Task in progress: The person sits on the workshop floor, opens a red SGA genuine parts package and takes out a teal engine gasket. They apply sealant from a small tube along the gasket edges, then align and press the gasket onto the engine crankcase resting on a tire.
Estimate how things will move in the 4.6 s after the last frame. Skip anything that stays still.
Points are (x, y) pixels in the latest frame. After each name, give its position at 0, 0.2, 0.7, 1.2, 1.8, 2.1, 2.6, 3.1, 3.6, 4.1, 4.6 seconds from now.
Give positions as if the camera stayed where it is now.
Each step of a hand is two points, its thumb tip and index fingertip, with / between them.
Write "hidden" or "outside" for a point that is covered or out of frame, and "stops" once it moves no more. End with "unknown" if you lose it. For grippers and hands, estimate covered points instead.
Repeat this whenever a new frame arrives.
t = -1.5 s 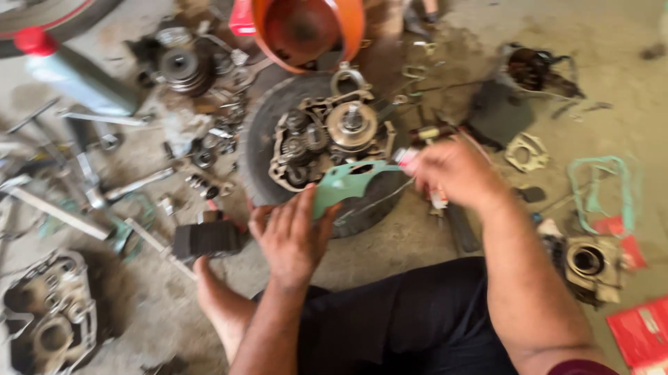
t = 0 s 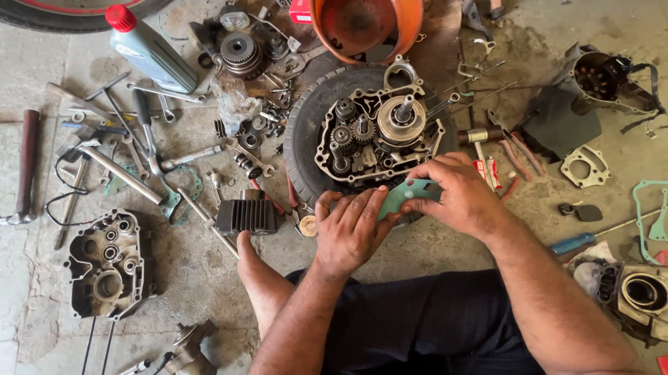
teal engine gasket: (407, 195) (403, 198) (407, 192) (410, 204) (411, 208) (415, 202) (410, 198) (410, 199) (409, 196) (404, 192) (407, 198)
left hand: (397, 212)/(383, 186) (399, 214)/(383, 186) (396, 211)/(381, 184) (401, 220)/(389, 191) (405, 223)/(393, 192) (399, 217)/(388, 189) (398, 215)/(384, 189) (399, 216)/(386, 189) (393, 211)/(378, 186) stops
right hand: (406, 210)/(411, 180) (407, 197)/(413, 184) (417, 204)/(425, 171) (407, 208)/(411, 196) (406, 206)/(406, 194) (438, 185)/(436, 174) (418, 210)/(417, 196) (424, 194)/(422, 178) (439, 191)/(437, 173) (440, 179)/(439, 177) (428, 187)/(426, 184)

